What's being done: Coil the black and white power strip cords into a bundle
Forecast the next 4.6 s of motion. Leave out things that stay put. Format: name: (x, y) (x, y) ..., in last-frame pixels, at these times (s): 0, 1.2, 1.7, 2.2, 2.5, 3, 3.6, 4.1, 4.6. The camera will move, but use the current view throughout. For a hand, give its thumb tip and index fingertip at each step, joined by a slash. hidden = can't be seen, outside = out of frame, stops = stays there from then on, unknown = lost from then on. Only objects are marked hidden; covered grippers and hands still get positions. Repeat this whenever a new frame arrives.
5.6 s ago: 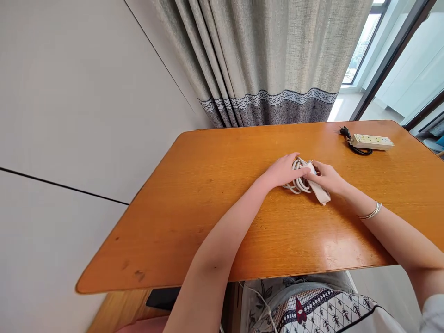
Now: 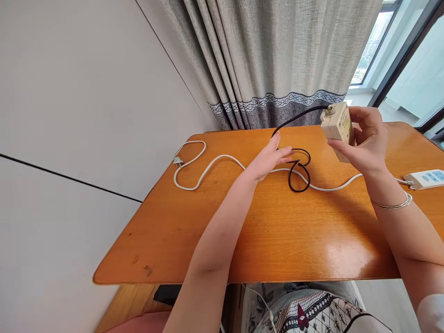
white power strip with white cord: (426, 179) (426, 179) (426, 179) (426, 179) (426, 179) (426, 179) (426, 179) (436, 184) (443, 187)
cream power strip with black cord: (339, 130) (378, 137) (417, 160) (421, 164) (426, 165) (421, 163) (421, 162) (418, 163) (411, 166)
left hand: (291, 147)/(284, 125) (224, 118)/(223, 115) (254, 152)/(246, 143) (208, 133)/(214, 130) (188, 133)/(197, 131) unknown
right hand: (325, 140)/(342, 107) (371, 144)/(376, 130) (397, 155)/(399, 149) (398, 158)/(398, 153) (398, 159)/(398, 154) (396, 157)/(398, 151) (296, 178)/(302, 154) (305, 172)/(303, 171) (319, 154)/(313, 155)

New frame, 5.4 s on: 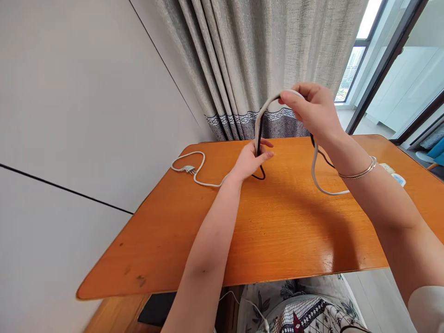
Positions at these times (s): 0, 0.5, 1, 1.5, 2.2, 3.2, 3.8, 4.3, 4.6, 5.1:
white power strip with white cord: (394, 176) (338, 200) (329, 204) (291, 201) (276, 179) (277, 180) (287, 179) (289, 174) (289, 174) (285, 173)
cream power strip with black cord: (385, 167) (325, 180) (317, 189) (289, 181) (271, 165) (272, 168) (277, 164) (281, 162) (282, 163) (276, 163)
left hand: (276, 153)/(271, 147) (259, 151)/(298, 159) (298, 188)/(291, 188) (259, 139)/(260, 154) (226, 136)/(234, 144) (275, 154)/(257, 151) (245, 124)/(246, 146) (251, 129)/(253, 146) (256, 128)/(258, 144) (252, 126)/(256, 141)

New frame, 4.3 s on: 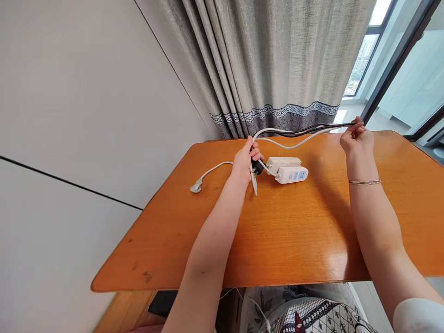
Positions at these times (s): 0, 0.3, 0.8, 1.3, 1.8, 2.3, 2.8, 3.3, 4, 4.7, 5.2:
white power strip with white cord: (292, 175) (293, 174) (288, 173) (288, 183) (282, 176) (279, 181) (279, 191) (297, 186) (298, 178) (292, 180) (288, 180)
cream power strip with black cord: (284, 163) (286, 162) (279, 163) (281, 173) (277, 171) (274, 168) (280, 167) (287, 166) (288, 160) (281, 162) (277, 163)
left hand: (253, 128)/(254, 146) (258, 127)/(259, 144) (253, 125)/(258, 141) (268, 149)/(268, 147) (260, 134)/(260, 144) (258, 133)/(252, 140) (273, 146)/(279, 161) (306, 197)/(301, 183) (280, 178)/(277, 172) (273, 162)/(271, 143) (270, 157)/(270, 152)

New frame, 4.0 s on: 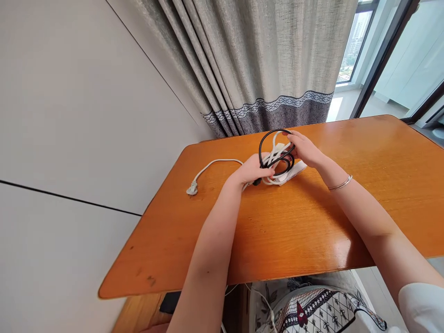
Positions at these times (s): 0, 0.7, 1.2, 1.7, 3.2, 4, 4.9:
white power strip with white cord: (293, 171) (288, 174) (284, 174) (284, 174) (286, 176) (291, 179) (296, 193)
cream power strip with black cord: (282, 154) (275, 157) (271, 158) (270, 161) (279, 152) (277, 161) (286, 177)
left hand: (274, 173)/(271, 167) (267, 157)/(263, 138) (263, 152)/(263, 147) (262, 151)/(260, 151) (269, 163)/(272, 159) (271, 157)/(272, 160) (257, 135)/(262, 144)
right hand: (286, 136)/(280, 135) (281, 145)/(277, 143) (278, 144)/(274, 139) unknown

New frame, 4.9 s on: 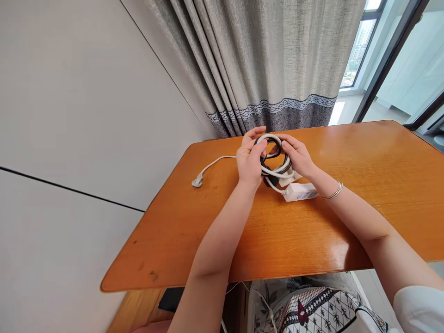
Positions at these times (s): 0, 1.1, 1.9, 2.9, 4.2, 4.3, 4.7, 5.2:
white power strip with white cord: (300, 192) (296, 203) (299, 211) (302, 211) (299, 206) (300, 209) (300, 214) (300, 215)
cream power strip with black cord: (291, 177) (289, 188) (292, 192) (294, 191) (302, 188) (302, 191) (302, 194) (302, 197)
left hand: (264, 136)/(268, 145) (250, 132)/(258, 144) (280, 150)/(278, 155) (266, 138)/(269, 149) (285, 166)/(290, 140) (281, 161)/(290, 143) (284, 184)/(293, 140) (285, 174)/(296, 147)
right hand: (281, 141)/(269, 139) (268, 195)/(266, 132) (272, 177)/(271, 151) (274, 161)/(272, 159) (301, 152)/(316, 159) (305, 149)/(317, 158) (316, 128)/(319, 146) (300, 147)/(311, 159)

